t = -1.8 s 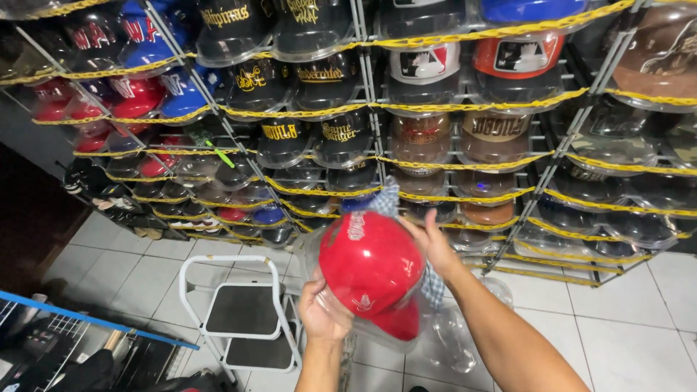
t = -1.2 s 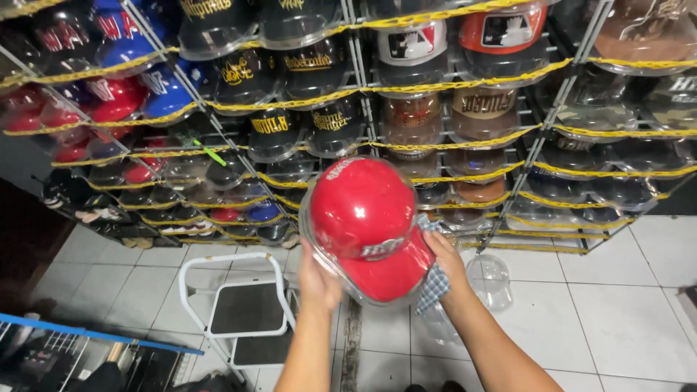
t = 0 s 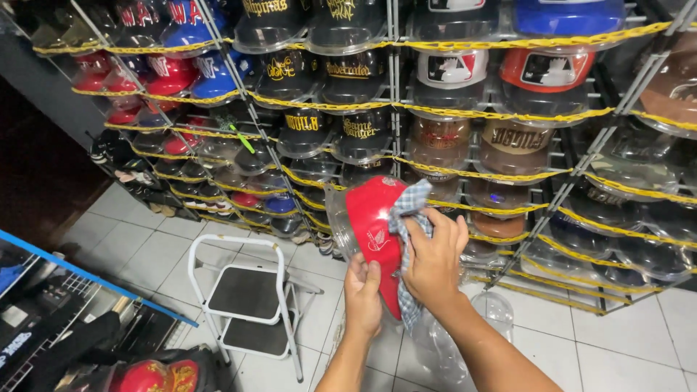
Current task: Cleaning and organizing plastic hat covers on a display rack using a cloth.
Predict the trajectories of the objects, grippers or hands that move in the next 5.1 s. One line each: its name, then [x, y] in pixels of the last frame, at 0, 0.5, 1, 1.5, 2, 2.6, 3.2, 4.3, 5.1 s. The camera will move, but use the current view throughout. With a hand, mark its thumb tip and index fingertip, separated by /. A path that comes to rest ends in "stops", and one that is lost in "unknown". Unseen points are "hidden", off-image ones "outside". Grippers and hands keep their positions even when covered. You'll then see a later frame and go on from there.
red cap in clear plastic cover: [370, 234] [397, 233] [382, 238] [355, 248] [301, 230] [333, 232] [376, 273] [281, 244] [194, 134]
blue checkered cloth: [409, 223] [438, 213] [425, 254] [388, 248] [292, 277] [394, 302] [440, 255] [354, 261] hidden
left hand: [373, 262]/[371, 252] [397, 263]/[394, 252] [368, 262]/[365, 253] [345, 262]/[348, 250] [261, 252]/[300, 240] [284, 257]/[308, 243] [320, 251]/[331, 257] [216, 260]/[226, 249] [147, 168]/[149, 155]
right hand: [412, 239]/[404, 220] [442, 235]/[440, 229] [431, 265]/[421, 260] [365, 204]/[377, 198] [296, 329]/[294, 296] [401, 265]/[399, 256] [430, 241]/[421, 251] [353, 234]/[349, 235] unknown

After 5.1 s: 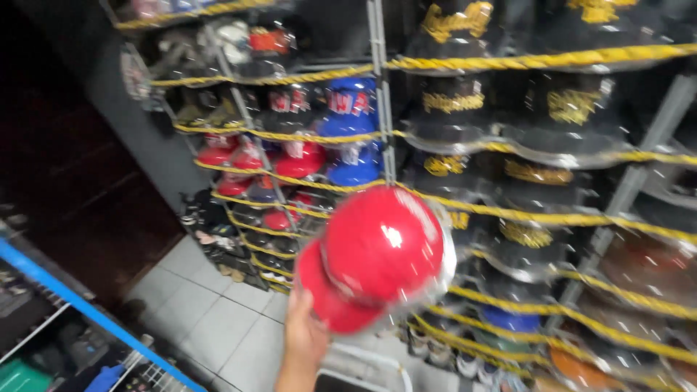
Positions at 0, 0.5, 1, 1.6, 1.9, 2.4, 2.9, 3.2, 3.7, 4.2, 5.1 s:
red cap in clear plastic cover: [376, 256] [251, 43] [167, 20] outside outside outside outside outside outside hidden hidden
blue checkered cloth: hidden hidden hidden [298, 31] [301, 33] [301, 36] [297, 34] [285, 33] [343, 198] [409, 272] [549, 309]
left hand: [313, 294]/[305, 269] [208, 89]/[214, 93] [128, 53]/[134, 67] [143, 10]/[172, 43] [188, 16]/[194, 24] [224, 7]/[223, 14] [239, 4]/[220, 16] [232, 7]/[228, 20] [336, 163]/[340, 153] [401, 248]/[402, 247] [497, 300]/[485, 274]

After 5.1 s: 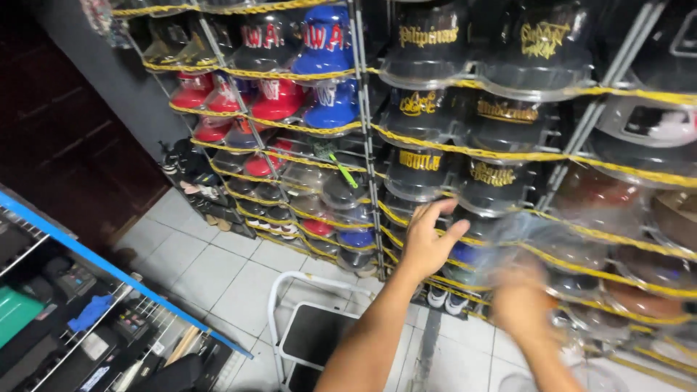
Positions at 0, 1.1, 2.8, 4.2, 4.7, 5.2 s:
blue checkered cloth: [512, 245] [462, 336] hidden hidden [461, 337] outside
plain black cap in clear plastic cover: [343, 189] [343, 189] [345, 194] [334, 261] [417, 296] outside
left hand: [462, 229]/[454, 208] [476, 335]/[473, 324] [342, 208]/[341, 216] [305, 305]/[318, 291] [376, 347]/[370, 322] [375, 352]/[386, 346]
right hand: [509, 308]/[514, 303] [468, 318]/[469, 318] unknown

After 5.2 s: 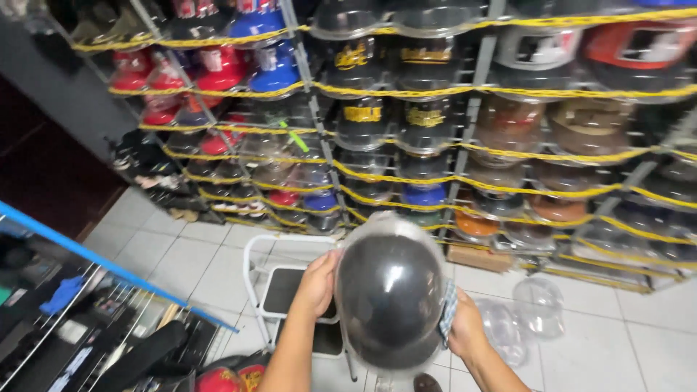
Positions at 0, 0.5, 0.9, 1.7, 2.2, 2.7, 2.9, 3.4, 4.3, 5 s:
blue checkered cloth: [448, 310] [489, 304] [531, 275] [542, 253] [534, 260] [535, 315] [539, 314] [571, 296] [554, 293] [567, 238]
plain black cap in clear plastic cover: [391, 294] [430, 328] [476, 300] [488, 268] [465, 257] [464, 258] [472, 245] [501, 241] [503, 241] [494, 252]
left hand: [336, 257]/[346, 253] [394, 267]/[402, 270] [444, 242]/[450, 244] [452, 214]/[456, 212] [415, 210]/[423, 212] [398, 224]/[401, 223] [401, 232]/[407, 227] [428, 266]/[435, 259] [448, 259]/[461, 259] [491, 271]/[494, 257]
right hand: [435, 296]/[432, 283] [477, 284]/[469, 288] [515, 261]/[506, 265] [533, 240]/[519, 237] [523, 239]/[509, 233] [531, 292]/[530, 292] [540, 289]/[540, 292] [571, 276]/[575, 264] [542, 276]/[535, 266] [553, 269]/[542, 239]

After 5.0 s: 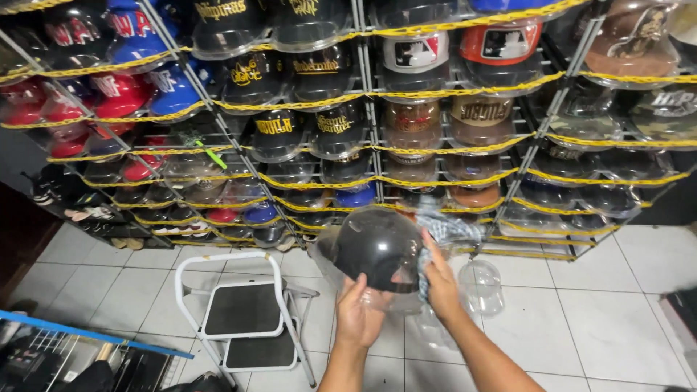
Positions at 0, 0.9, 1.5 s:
blue checkered cloth: [438, 234] [365, 188] [384, 198]
left hand: [365, 276]/[369, 262] [396, 304]/[399, 272] [387, 300]/[394, 264]
right hand: [423, 266]/[422, 237] [373, 199]/[363, 215] [394, 190]/[374, 199]

